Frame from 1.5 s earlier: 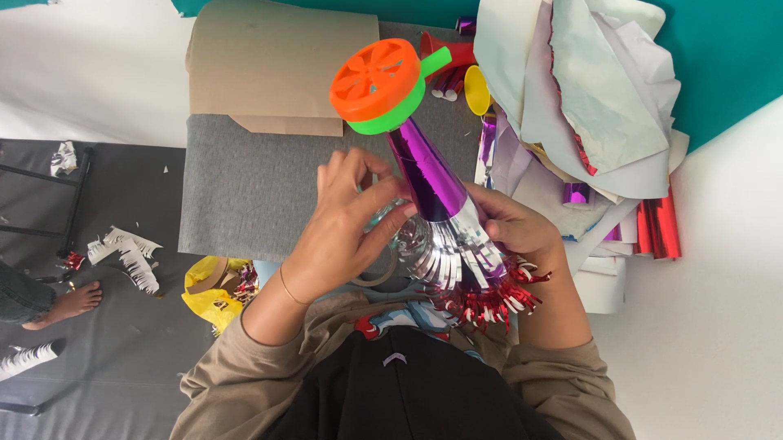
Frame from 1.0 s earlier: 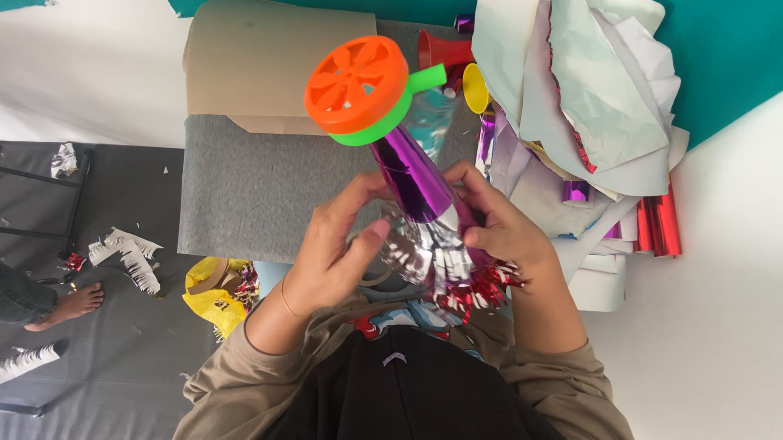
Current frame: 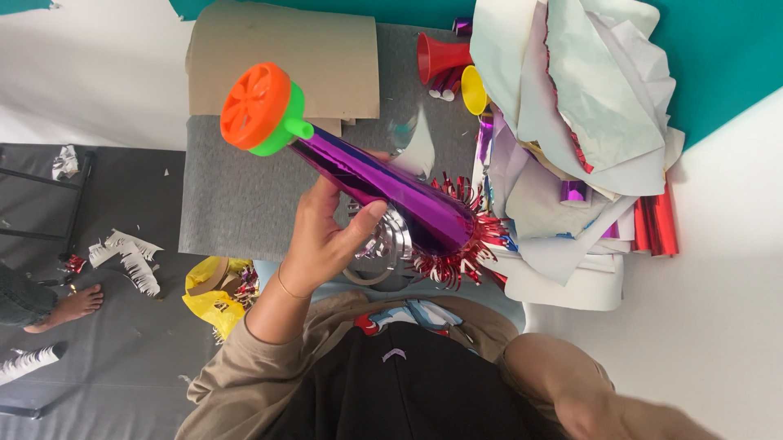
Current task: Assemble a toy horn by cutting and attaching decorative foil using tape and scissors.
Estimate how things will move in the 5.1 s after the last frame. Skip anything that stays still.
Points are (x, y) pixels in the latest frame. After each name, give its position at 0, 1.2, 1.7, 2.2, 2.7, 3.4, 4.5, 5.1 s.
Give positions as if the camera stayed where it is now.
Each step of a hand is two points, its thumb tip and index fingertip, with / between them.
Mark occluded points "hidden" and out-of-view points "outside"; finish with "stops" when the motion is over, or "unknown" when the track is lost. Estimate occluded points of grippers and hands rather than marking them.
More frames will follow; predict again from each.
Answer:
purple toy horn with orange and green cap: (361, 177) (380, 177) (404, 129) (429, 115) (428, 123) (419, 128) (429, 131) (408, 141)
silver and teal fringed foil strip: (389, 235) (405, 226) (386, 164) (407, 152) (409, 182) (411, 189) (400, 173) (391, 181)
left hand: (385, 202)/(377, 175) (405, 206)/(401, 169) (424, 154)/(394, 125) (443, 147)/(409, 119) (405, 161)/(403, 127) (394, 166)/(393, 130) (356, 188)/(352, 174) (367, 227)/(350, 194)
right hand: (480, 246)/(469, 207) (424, 170)/(432, 176) (423, 174)/(421, 132) (413, 160)/(433, 130) (402, 166)/(420, 125) (399, 171)/(415, 130) (411, 169)/(433, 121) (398, 186)/(433, 116)

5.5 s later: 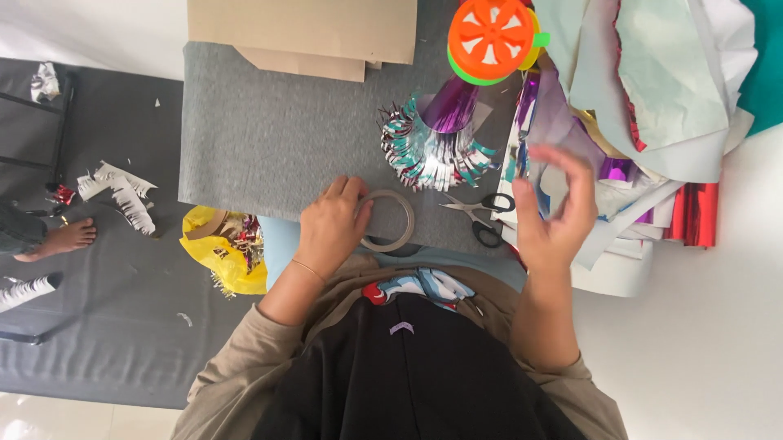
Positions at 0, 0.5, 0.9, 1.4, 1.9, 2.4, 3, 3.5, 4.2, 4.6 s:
roll of clear tape: (384, 220) (389, 233) (406, 240) (426, 243) (424, 231) (410, 240) (422, 250) (437, 255) (431, 235) (419, 232)
left hand: (369, 205)/(361, 198) (364, 216)/(356, 209) (382, 226)/(376, 211) (395, 256)/(405, 244) (402, 228)/(410, 193) (396, 217)/(403, 201) (405, 242)/(414, 227) (417, 278)/(423, 284) (437, 281)/(434, 273) (430, 277)/(422, 274)
right hand: (514, 173)/(539, 149) (410, 290)/(402, 250) (424, 274)/(414, 268) (465, 252)/(443, 242) (443, 265)/(430, 265) (432, 277)/(414, 280) (437, 271)/(424, 274) (472, 237)/(448, 223) (454, 264)/(428, 242) (442, 262)/(414, 274)

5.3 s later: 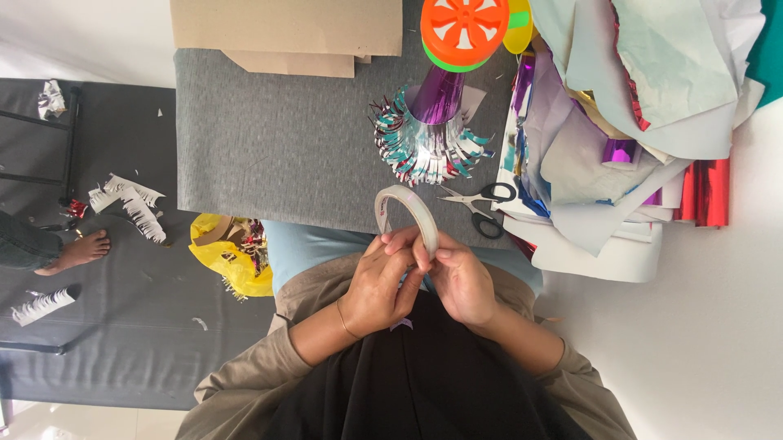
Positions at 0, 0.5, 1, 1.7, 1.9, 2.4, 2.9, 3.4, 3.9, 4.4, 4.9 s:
roll of clear tape: (406, 226) (404, 225) (394, 219) (386, 222) (406, 234) (393, 246) (353, 209) (361, 209) (373, 225) (334, 205) (296, 143)
black-handled scissors: (477, 203) (477, 203) (477, 203) (477, 203) (477, 203) (477, 203) (472, 207) (457, 230) (426, 233) (437, 222) (447, 207)
left hand: (426, 265)/(424, 266) (425, 262)/(421, 262) (420, 255)/(415, 249) (416, 254)/(409, 237) (407, 251)/(402, 214) (391, 257)/(401, 227) (356, 217)/(352, 181) (366, 222)/(366, 186) (374, 240)/(384, 204) (353, 222)/(345, 168) (345, 152)/(346, 103)
right hand: (437, 252)/(417, 267) (442, 242)/(424, 261) (430, 248)/(408, 221) (424, 229)/(425, 229) (428, 236)/(427, 233) (486, 199)/(502, 182) (496, 222)/(485, 202) (463, 241)/(444, 215) (427, 249)/(416, 218) (440, 244)/(436, 206) (469, 221)/(466, 212)

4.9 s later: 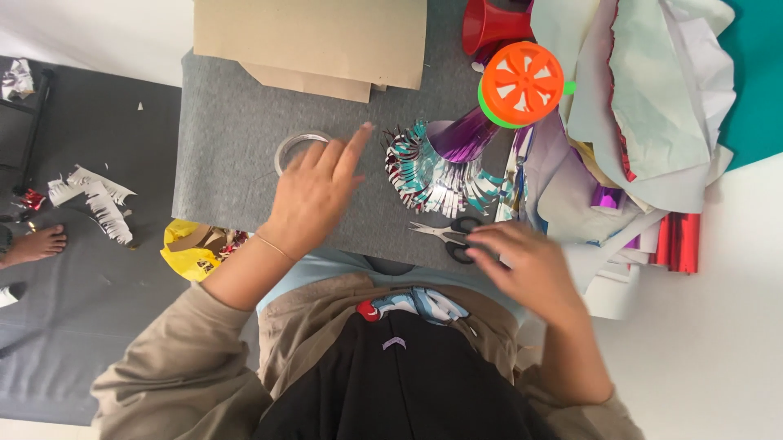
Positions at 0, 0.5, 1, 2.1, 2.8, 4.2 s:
left hand: (356, 175)/(366, 129) (445, 166)/(416, 83) (436, 158)/(429, 79) (434, 150)/(424, 66) (432, 152)/(422, 72) (438, 148)/(421, 67)
right hand: (471, 252)/(469, 243) (476, 162)/(483, 113) (461, 170)/(476, 102) (450, 167)/(467, 121) (467, 168)/(483, 127) (443, 166)/(465, 122)

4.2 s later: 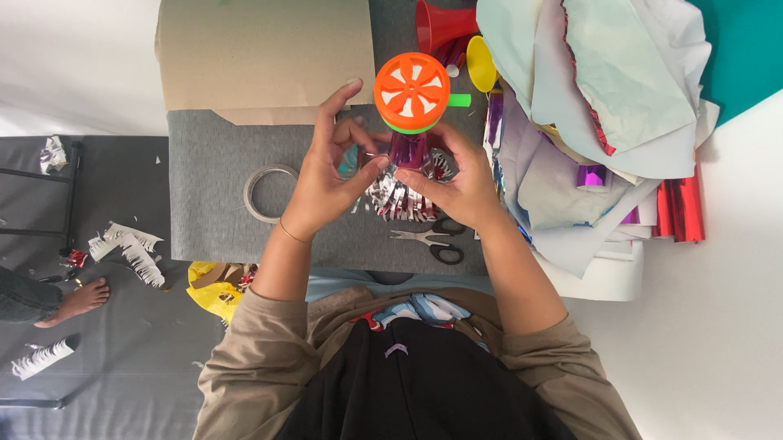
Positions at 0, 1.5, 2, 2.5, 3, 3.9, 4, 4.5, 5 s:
purple toy horn with orange and green cap: (409, 143) (413, 142) (409, 143) (408, 138) (408, 139) (422, 138) stops
silver and teal fringed foil strip: (394, 189) (394, 173) (397, 175) (398, 170) (396, 169) (447, 134) (449, 134) (446, 154) (438, 176)
left hand: (388, 159)/(354, 87) (422, 172)/(378, 92) (418, 173)/(388, 106) (416, 168)/(398, 115) (421, 161)/(387, 93) (441, 152)/(397, 88) (440, 153)/(396, 90) (445, 153)/(390, 84) (445, 176)/(388, 85)
right hand: (399, 175)/(414, 130) (406, 173)/(427, 118) (424, 132)/(421, 122) (440, 124)/(429, 121) (444, 129)/(432, 131) (479, 141)/(461, 141) (473, 143)/(460, 140) (445, 165)/(447, 149) (437, 163)/(446, 164)

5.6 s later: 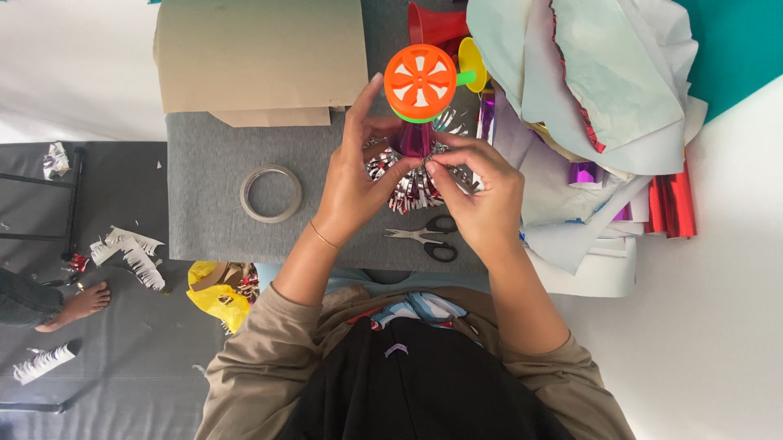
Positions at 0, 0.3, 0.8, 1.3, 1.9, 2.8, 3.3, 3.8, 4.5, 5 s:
purple toy horn with orange and green cap: (416, 134) (415, 135) (416, 134) (417, 133) (420, 138) (419, 149) (414, 145) (410, 145) (415, 146) (403, 144)
silver and teal fringed foil strip: (422, 181) (422, 190) (421, 192) (419, 191) (418, 189) (416, 198) (417, 195) (395, 189) (391, 188) (384, 189)
left hand: (420, 160)/(376, 83) (419, 161)/(372, 85) (422, 162)/(374, 80) (419, 160)/(358, 85) (401, 154)/(331, 83) (400, 163)/(373, 27) (406, 168)/(371, 47) (406, 176)/(378, 69) (406, 171)/(381, 74) (401, 169)/(369, 73)
right hand: (431, 163)/(433, 162) (441, 162)/(428, 162) (422, 159)/(432, 116) (423, 161)/(433, 116) (422, 164)/(434, 120) (431, 173)/(451, 108) (432, 164)/(441, 98) (423, 41)/(414, 40) (392, 62)/(393, 53) (497, 23)/(505, 14)

